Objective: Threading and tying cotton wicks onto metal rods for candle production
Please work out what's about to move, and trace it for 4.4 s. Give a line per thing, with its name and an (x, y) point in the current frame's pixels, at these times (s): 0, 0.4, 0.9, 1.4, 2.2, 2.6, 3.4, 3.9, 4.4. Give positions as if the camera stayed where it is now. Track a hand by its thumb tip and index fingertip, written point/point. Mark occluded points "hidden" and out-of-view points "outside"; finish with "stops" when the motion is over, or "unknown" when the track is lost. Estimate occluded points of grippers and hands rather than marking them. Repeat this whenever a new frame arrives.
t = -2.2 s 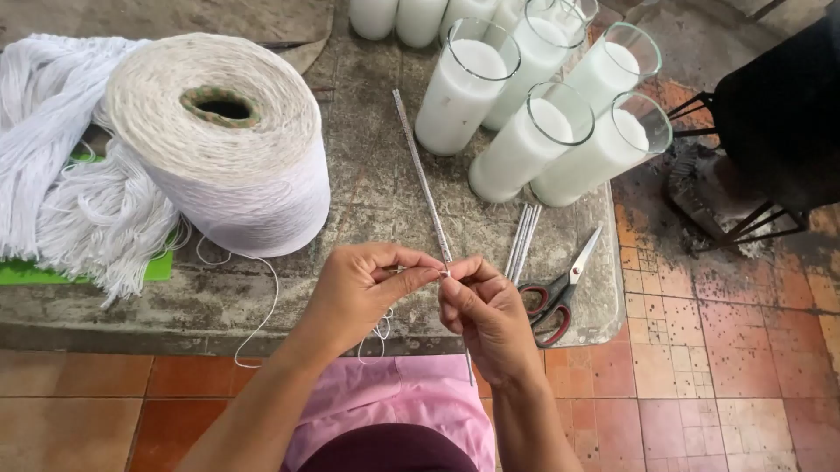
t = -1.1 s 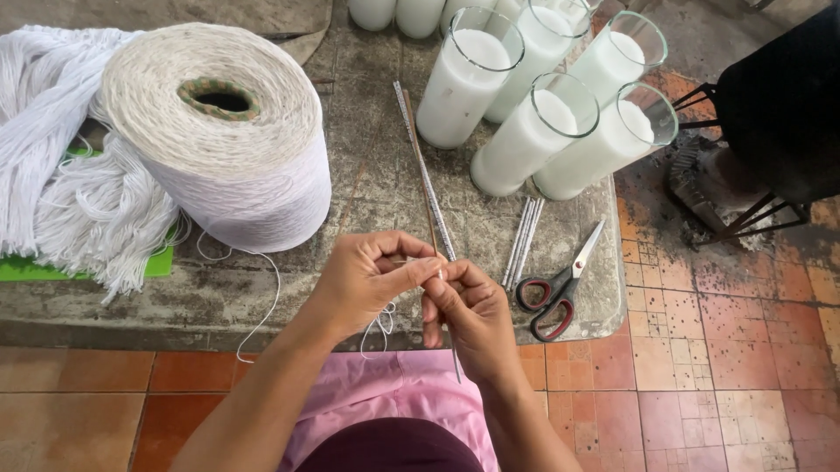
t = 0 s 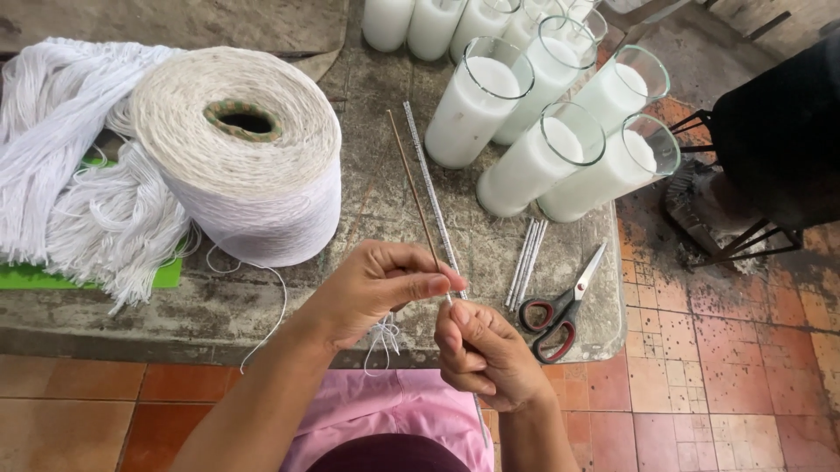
thin rod partly wrapped in white thread: (438, 269) (433, 268) (433, 272) (451, 279) (459, 280) (473, 300) (462, 295) (452, 273) (462, 286)
loose strand of white cotton thread: (385, 333) (381, 331) (381, 330) (390, 323) (392, 332) (299, 321) (425, 325) (414, 318) (410, 321)
left hand: (447, 288)/(457, 285) (442, 282)/(452, 280) (442, 284)/(443, 284) (454, 280)/(447, 284) (467, 278)/(464, 288) (482, 302)/(480, 302) (474, 303)/(471, 301) (460, 269)/(462, 266) (473, 276)/(465, 272)
right hand: (458, 311)/(456, 347) (452, 312)/(454, 350) (453, 314)/(456, 351) (460, 312)/(463, 348) (499, 305)/(510, 260) (603, 357)/(640, 308) (505, 320)/(606, 266) (446, 286)/(453, 286) (466, 287)/(449, 295)

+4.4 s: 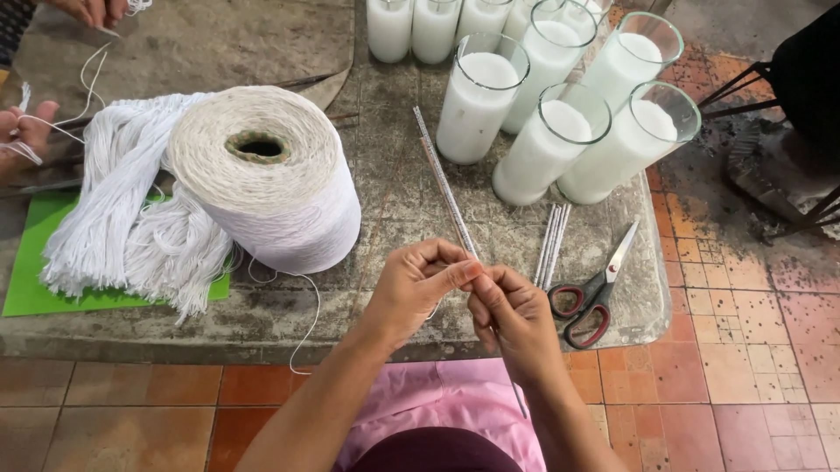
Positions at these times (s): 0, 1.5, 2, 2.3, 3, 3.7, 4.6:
thin rod partly wrapped in white thread: (478, 275) (477, 291) (471, 294) (476, 295) (489, 290) (584, 301) (667, 287)
loose strand of white cotton thread: (430, 312) (438, 306) (439, 305) (439, 313) (446, 320) (449, 325) (421, 285)
left hand: (484, 264)/(478, 262) (474, 284)/(480, 287) (476, 283)/(447, 285) (467, 282)/(481, 278) (495, 288)/(480, 285) (498, 289)/(488, 296) (412, 299)/(413, 286)
right hand: (482, 276)/(467, 285) (490, 303)/(485, 337) (484, 305)/(482, 340) (494, 306)/(492, 341) (484, 292)/(477, 292) (526, 311)/(511, 306) (621, 284)/(612, 270)

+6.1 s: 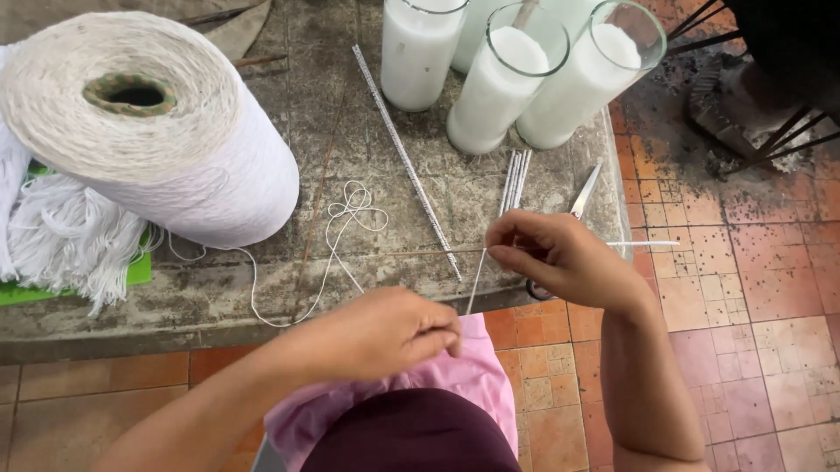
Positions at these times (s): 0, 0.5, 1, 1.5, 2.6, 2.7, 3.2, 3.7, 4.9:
thin rod partly wrapped in white thread: (551, 246) (538, 244) (518, 251) (525, 252) (534, 252) (522, 254) (513, 259) (507, 272) (513, 267)
loose strand of white cotton thread: (344, 262) (349, 258) (344, 264) (356, 259) (340, 248) (341, 264) (340, 268) (346, 241) (354, 202)
left hand: (453, 343)/(453, 358) (465, 342)/(448, 358) (453, 328)/(457, 346) (447, 322)/(457, 336) (438, 302)/(442, 332) (446, 341)/(446, 350) (439, 338)/(435, 340) (411, 290)/(410, 293) (404, 220)/(407, 241)
right hand: (492, 257)/(489, 257) (486, 253)/(478, 258) (480, 253)/(477, 267) (477, 266)/(469, 273) (470, 260)/(459, 262) (464, 265)/(457, 272) (466, 268)/(461, 279) (463, 279)/(467, 290) (458, 290)/(448, 299)

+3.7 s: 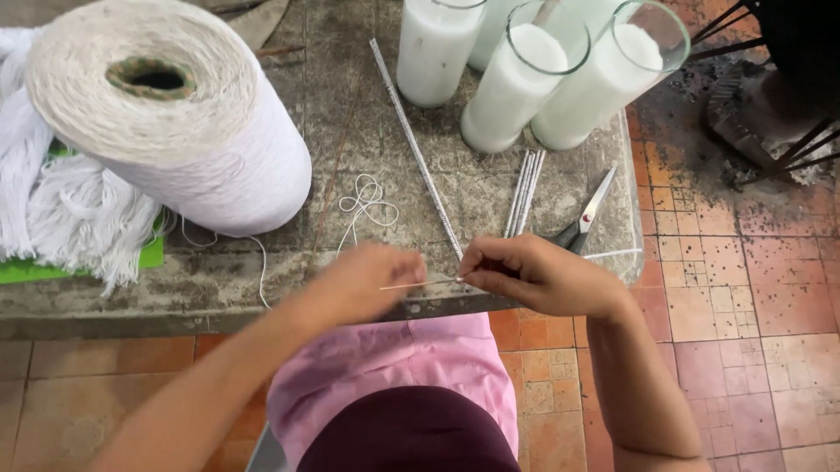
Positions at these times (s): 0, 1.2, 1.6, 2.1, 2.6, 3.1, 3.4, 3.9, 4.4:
thin rod partly wrapped in white thread: (514, 270) (521, 266) (518, 264) (525, 270) (513, 272) (528, 262) (531, 259) (526, 269) (521, 272)
loose strand of white cotton thread: (354, 233) (364, 193) (368, 222) (372, 222) (367, 218) (363, 194) (371, 248) (367, 241) (373, 231)
left hand: (417, 285)/(415, 288) (413, 214)/(415, 235) (409, 267)/(406, 270) (424, 273)/(420, 273) (418, 253)/(413, 254) (409, 228)/(417, 234) (427, 324)/(436, 322) (421, 312)/(420, 309) (414, 290)/(418, 285)
right hand: (470, 275)/(474, 287) (464, 286)/(454, 295) (461, 283)/(448, 289) (469, 284)/(457, 294) (461, 296)/(448, 303) (458, 277)/(451, 284) (470, 271)/(455, 280) (460, 285)/(453, 299) (460, 293)/(453, 307)

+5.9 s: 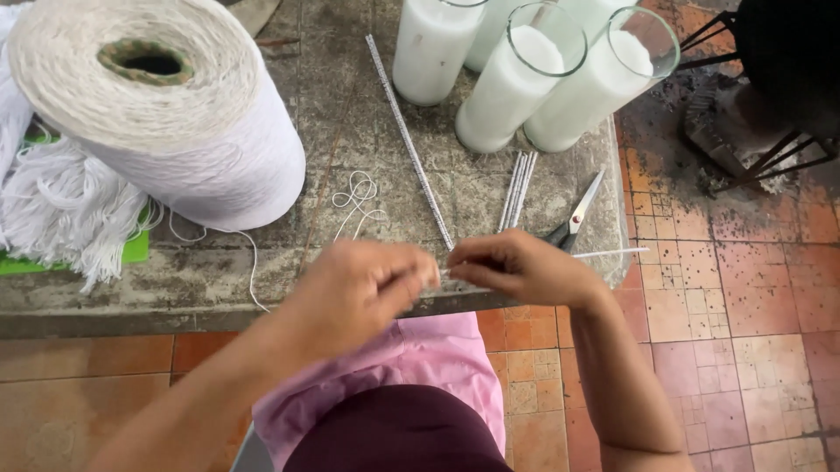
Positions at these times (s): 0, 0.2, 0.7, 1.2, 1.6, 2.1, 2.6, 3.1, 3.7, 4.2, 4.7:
thin rod partly wrapped in white thread: (525, 261) (521, 264) (519, 278) (527, 260) (530, 257) (529, 266) (511, 275) (508, 277) (520, 274) (533, 268) (541, 274)
loose strand of white cotton thread: (360, 226) (363, 241) (365, 228) (347, 256) (344, 254) (350, 253) (353, 230) (350, 219) (346, 217) (341, 246) (349, 262)
left hand: (416, 288)/(436, 301) (416, 314)/(418, 312) (410, 286)/(413, 289) (432, 335)/(426, 348) (436, 328)/(425, 347) (423, 323)/(430, 330) (414, 303)/(423, 302) (403, 273)/(396, 284) (404, 261)/(406, 280) (416, 310)/(424, 324) (411, 339)/(400, 355)
right hand: (456, 271)/(444, 285) (458, 290)/(449, 300) (449, 300)/(446, 316) (460, 273)/(450, 285) (453, 278)/(443, 283) (456, 280)/(450, 291) (442, 302)/(437, 314) (439, 292)/(440, 303) (437, 291)/(438, 302) (444, 279)/(428, 282) (442, 300)/(448, 299)

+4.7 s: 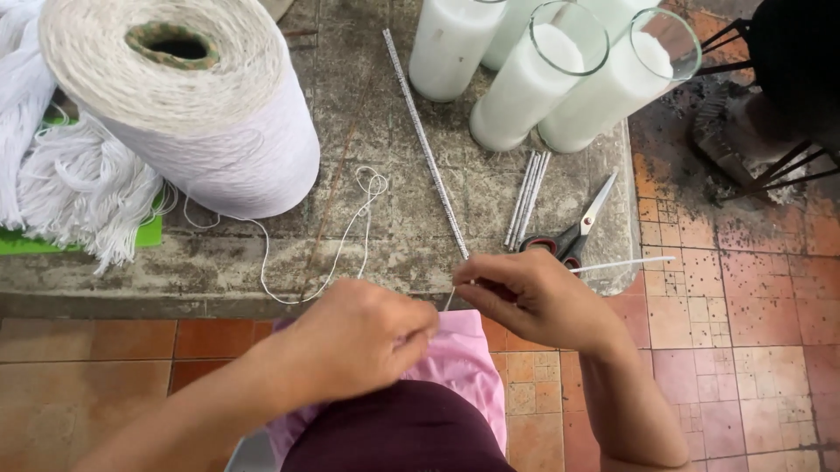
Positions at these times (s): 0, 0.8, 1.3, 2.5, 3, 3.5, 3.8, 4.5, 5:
thin rod partly wrapped in white thread: (558, 273) (555, 272) (547, 276) (541, 267) (536, 265) (554, 269) (560, 272) (527, 281) (518, 282)
loose strand of white cotton thread: (365, 252) (346, 230) (347, 220) (350, 226) (346, 227) (344, 237) (342, 243) (336, 236) (329, 237)
left hand: (424, 332)/(411, 347) (427, 301)/(422, 304) (428, 281)/(417, 320) (408, 283)/(411, 280) (408, 285)/(409, 282) (420, 298)/(417, 292) (440, 291)/(442, 275) (419, 274)/(434, 274) (424, 268)/(423, 249)
right hand: (457, 294)/(462, 294) (446, 278)/(438, 285) (450, 283)/(429, 283) (440, 271)/(428, 279) (439, 273)/(422, 278) (448, 268)/(435, 268) (433, 270)/(425, 266) (429, 266)/(428, 277) (426, 245)/(432, 239)

